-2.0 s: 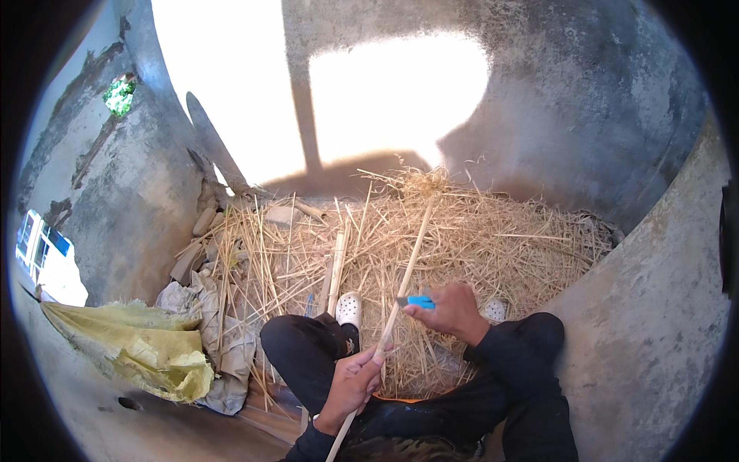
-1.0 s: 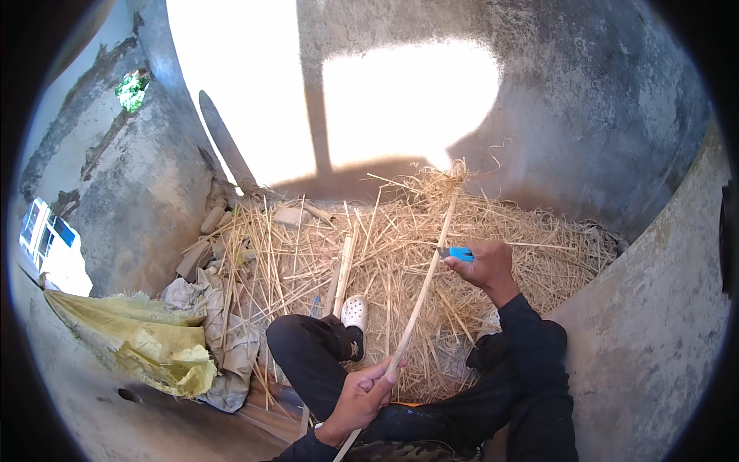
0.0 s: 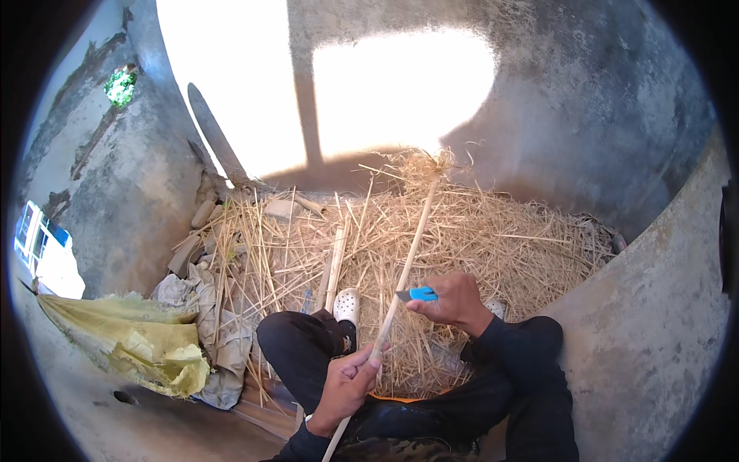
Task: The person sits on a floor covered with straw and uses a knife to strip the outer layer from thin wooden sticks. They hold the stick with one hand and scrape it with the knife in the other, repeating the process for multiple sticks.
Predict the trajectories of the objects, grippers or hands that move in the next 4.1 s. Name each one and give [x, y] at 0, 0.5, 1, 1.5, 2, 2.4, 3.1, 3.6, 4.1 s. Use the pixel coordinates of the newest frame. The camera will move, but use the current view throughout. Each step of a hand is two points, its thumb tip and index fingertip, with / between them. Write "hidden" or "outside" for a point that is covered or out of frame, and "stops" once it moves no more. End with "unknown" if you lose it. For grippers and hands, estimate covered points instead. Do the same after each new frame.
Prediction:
long thin bamboo strip: [391, 312] [420, 328] [397, 319] [402, 318] [424, 333] [395, 326] [399, 322] [404, 324] [409, 327]
blue utility knife: [421, 295] [494, 219] [436, 270] [442, 269] [488, 221] [440, 286] [437, 274] [448, 265] [458, 249]
left hand: [380, 361]/[388, 346] [398, 379]/[407, 363] [383, 368]/[393, 355] [386, 374]/[396, 360] [397, 395]/[407, 382] [381, 375]/[386, 354] [388, 368]/[392, 346] [388, 377]/[391, 354] [392, 385]/[397, 362]
right hand: [407, 305]/[439, 297] [472, 212]/[484, 232] [417, 291]/[449, 288] [424, 283]/[451, 286] [473, 221]/[490, 236] [423, 298]/[451, 292] [419, 287]/[450, 286] [427, 277]/[455, 280] [439, 257]/[466, 261]

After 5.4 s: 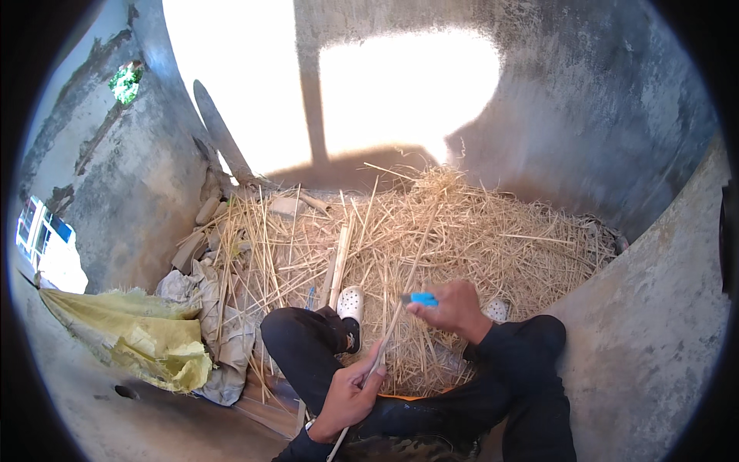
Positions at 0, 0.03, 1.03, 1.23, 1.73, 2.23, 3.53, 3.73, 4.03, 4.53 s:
long thin bamboo strip: [393, 323] [392, 323] [410, 318] [421, 329] [385, 322] [381, 319] [380, 315] [384, 313] [393, 311] [397, 312]
blue utility knife: [423, 299] [416, 313] [448, 252] [474, 233] [413, 307] [408, 294] [450, 240] [412, 310] [416, 311] [426, 289]
left hand: [383, 374]/[381, 346] [382, 374]/[379, 345] [390, 386]/[389, 356] [392, 399]/[394, 371] [373, 369]/[373, 342] [367, 371]/[366, 344] [369, 362]/[369, 338] [374, 349]/[378, 328] [379, 359]/[383, 336] [385, 364]/[388, 339]
right hand: [406, 310]/[438, 308] [400, 324]/[433, 318] [435, 256]/[456, 265] [459, 231]/[477, 247] [396, 318]/[425, 312] [393, 307]/[424, 298] [436, 245]/[461, 259] [402, 318]/[435, 309] [403, 316]/[435, 306] [411, 303]/[438, 298]

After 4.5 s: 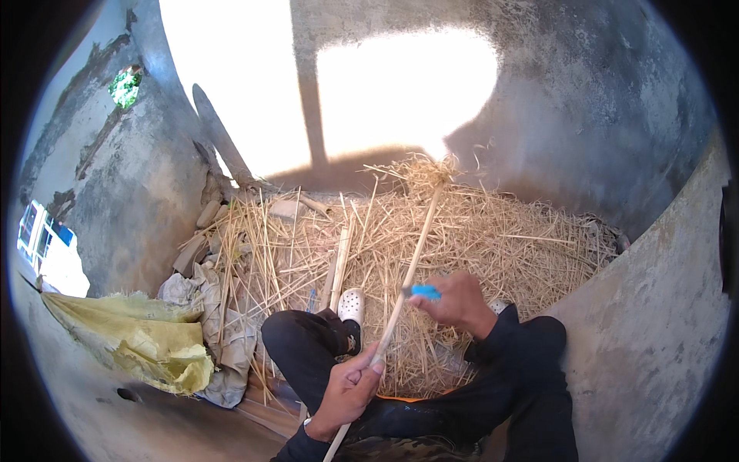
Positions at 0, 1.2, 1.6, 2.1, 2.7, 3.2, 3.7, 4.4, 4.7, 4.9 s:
long thin bamboo strip: [395, 315] [389, 323] [395, 325] [415, 329] [395, 323] [401, 326] [403, 337] [357, 279] [351, 280] [357, 277]
blue utility knife: [424, 291] [426, 285] [436, 265] [476, 221] [433, 278] [433, 294] [475, 237] hidden hidden hidden
left hand: [382, 367]/[386, 341] [379, 379]/[377, 352] [376, 384]/[375, 357] [386, 396]/[387, 367] [377, 382]/[376, 356] [382, 385]/[380, 359] [380, 395]/[383, 371] [358, 288]/[346, 288] stops
right hand: [408, 306]/[437, 301] [409, 297]/[440, 293] [420, 271]/[446, 278] [459, 220]/[477, 236] [416, 287]/[443, 291] [420, 292]/[447, 292] [462, 230]/[477, 256] [475, 410]/[479, 412] [453, 407]/[456, 411] [461, 427]/[464, 430]

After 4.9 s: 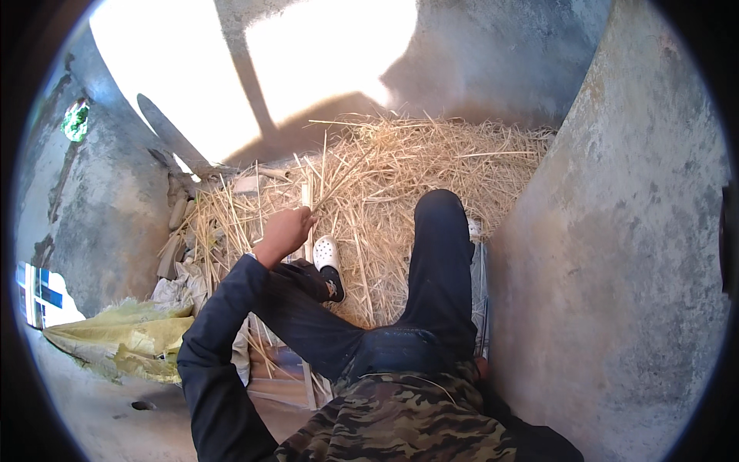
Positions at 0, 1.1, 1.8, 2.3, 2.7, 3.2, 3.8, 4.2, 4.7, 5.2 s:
long thin bamboo strip: [314, 211] [284, 191] [299, 174] [307, 177] [308, 174] [299, 177] [274, 189] [277, 196] [298, 183] [285, 180]
long-bladed machete: [485, 306] [503, 303] [389, 245] [375, 226] [393, 256] [392, 237] [394, 194] [398, 261] [390, 239] [386, 207]
left hand: [316, 219]/[305, 221] [327, 202]/[324, 206] [332, 189]/[331, 192] [334, 189]/[332, 192] [334, 187]/[333, 191] [329, 192]/[328, 194] [307, 197]/[307, 196] [313, 207]/[314, 206] [333, 195]/[331, 198] [320, 186]/[319, 190]
right hand: [463, 354]/[468, 357] [496, 346]/[498, 343] [398, 272]/[401, 268] [387, 263]/[390, 263] [403, 290]/[404, 294] [400, 272]/[402, 268] [393, 251]/[399, 247] [411, 289]/[418, 284] [403, 276]/[405, 276] [393, 256]/[397, 252]

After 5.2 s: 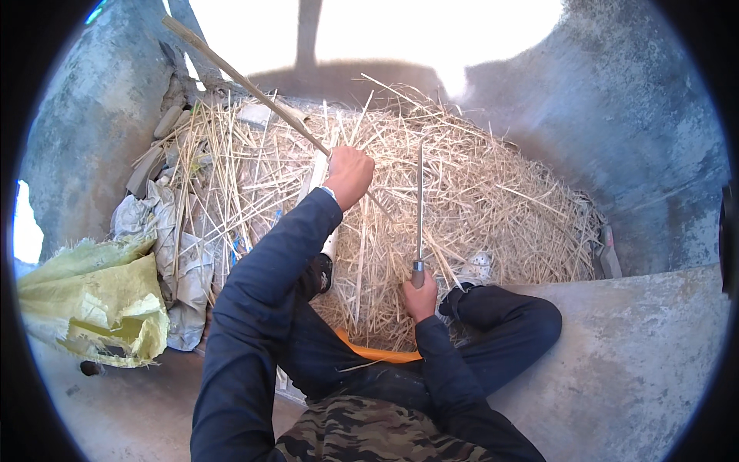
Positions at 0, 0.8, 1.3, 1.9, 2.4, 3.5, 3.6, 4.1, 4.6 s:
long thin bamboo strip: [318, 144] [324, 154] [328, 155] [319, 152] [327, 140] [317, 152] stops
long-bladed machete: [419, 219] [427, 218] [402, 274] [409, 252] [419, 214] [396, 255] [397, 256] [398, 264] [400, 269]
left hand: [359, 170]/[355, 174] [357, 180]/[355, 184] [360, 177]/[356, 179] [351, 175]/[348, 179] [361, 173]/[357, 174] [351, 179]/[348, 178] stops
right hand: [409, 280]/[414, 275] [407, 278]/[412, 276] [409, 306]/[413, 305] [403, 289]/[408, 284] [412, 277]/[415, 272] [401, 297]/[404, 296] [401, 295]/[404, 294] [404, 300]/[409, 299] [406, 308]/[406, 311]

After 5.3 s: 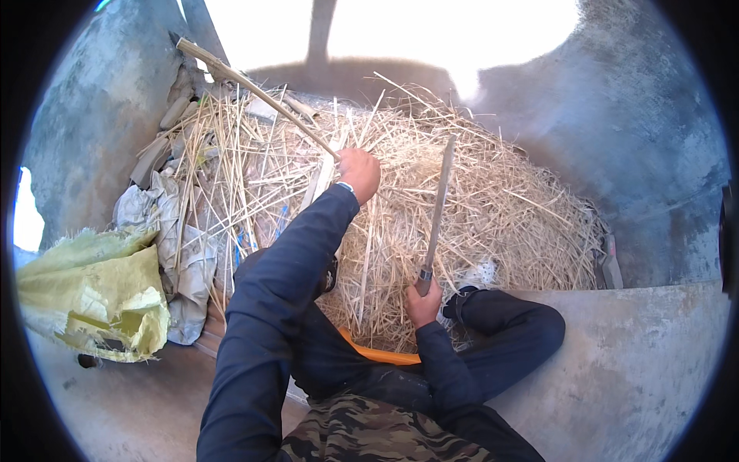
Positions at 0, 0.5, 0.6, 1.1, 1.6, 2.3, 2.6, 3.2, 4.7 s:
long thin bamboo strip: [323, 146] [323, 148] [319, 149] [323, 151] [330, 151] [322, 151] [309, 152] [322, 161] [336, 153]
long-bladed machete: [436, 222] [456, 222] [432, 222] [433, 225] [417, 238] [454, 230] [496, 241] [456, 265] [403, 263]
left hand: [366, 174]/[363, 171] [361, 175]/[358, 173] [360, 178]/[357, 176] [363, 181]/[359, 177] [367, 181]/[363, 180] [362, 180]/[359, 179] [356, 184]/[353, 181] [378, 181]/[372, 180] [373, 186]/[369, 189]
right hand: [413, 284]/[417, 284] [423, 282]/[426, 280] [412, 281]/[416, 276] [407, 280]/[412, 277] [405, 284]/[406, 284] [419, 277]/[426, 275] [476, 267]/[482, 270] [433, 305]/[437, 302] [402, 294]/[405, 295]

